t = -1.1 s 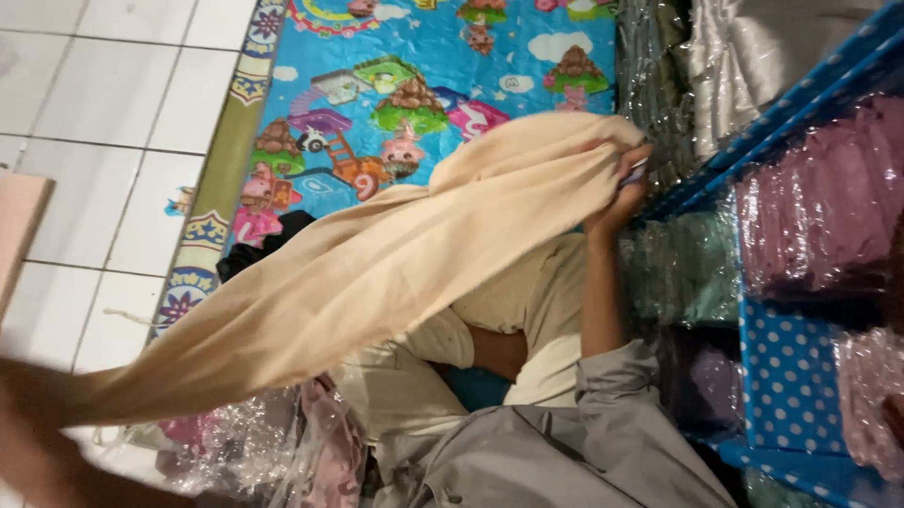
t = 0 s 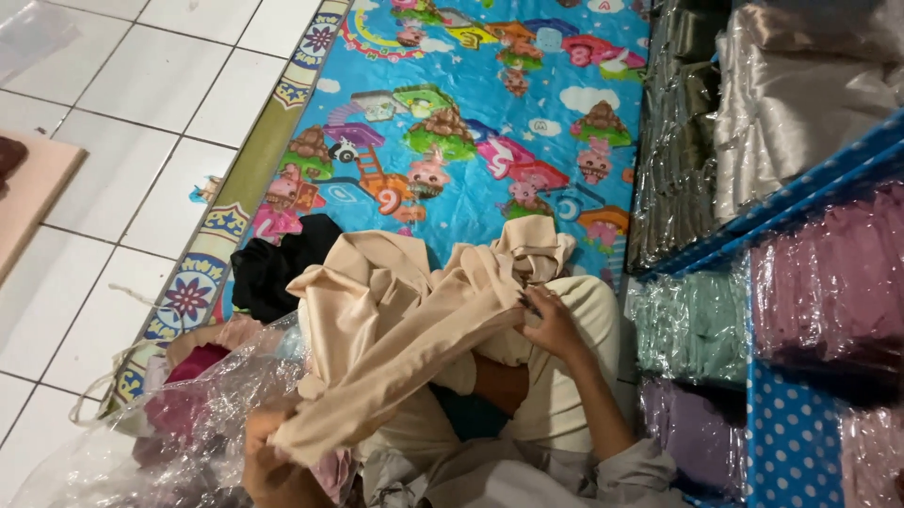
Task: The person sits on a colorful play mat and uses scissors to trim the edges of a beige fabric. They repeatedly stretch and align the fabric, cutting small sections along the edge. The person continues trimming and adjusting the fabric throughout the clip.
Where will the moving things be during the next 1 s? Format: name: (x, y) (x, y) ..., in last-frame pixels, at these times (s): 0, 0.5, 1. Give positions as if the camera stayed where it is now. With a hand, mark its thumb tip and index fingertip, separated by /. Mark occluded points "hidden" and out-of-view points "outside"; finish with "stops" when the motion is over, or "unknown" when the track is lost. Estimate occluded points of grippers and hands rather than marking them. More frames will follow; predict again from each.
beige fabric: (403, 339) (387, 354) (413, 324)
small scissors: (530, 306) (568, 331) (630, 370)
left hand: (280, 443)/(306, 441) (249, 485)/(267, 480) unknown
right hand: (518, 321)/(523, 289) (523, 260)/(524, 258) (618, 386)/(606, 373)

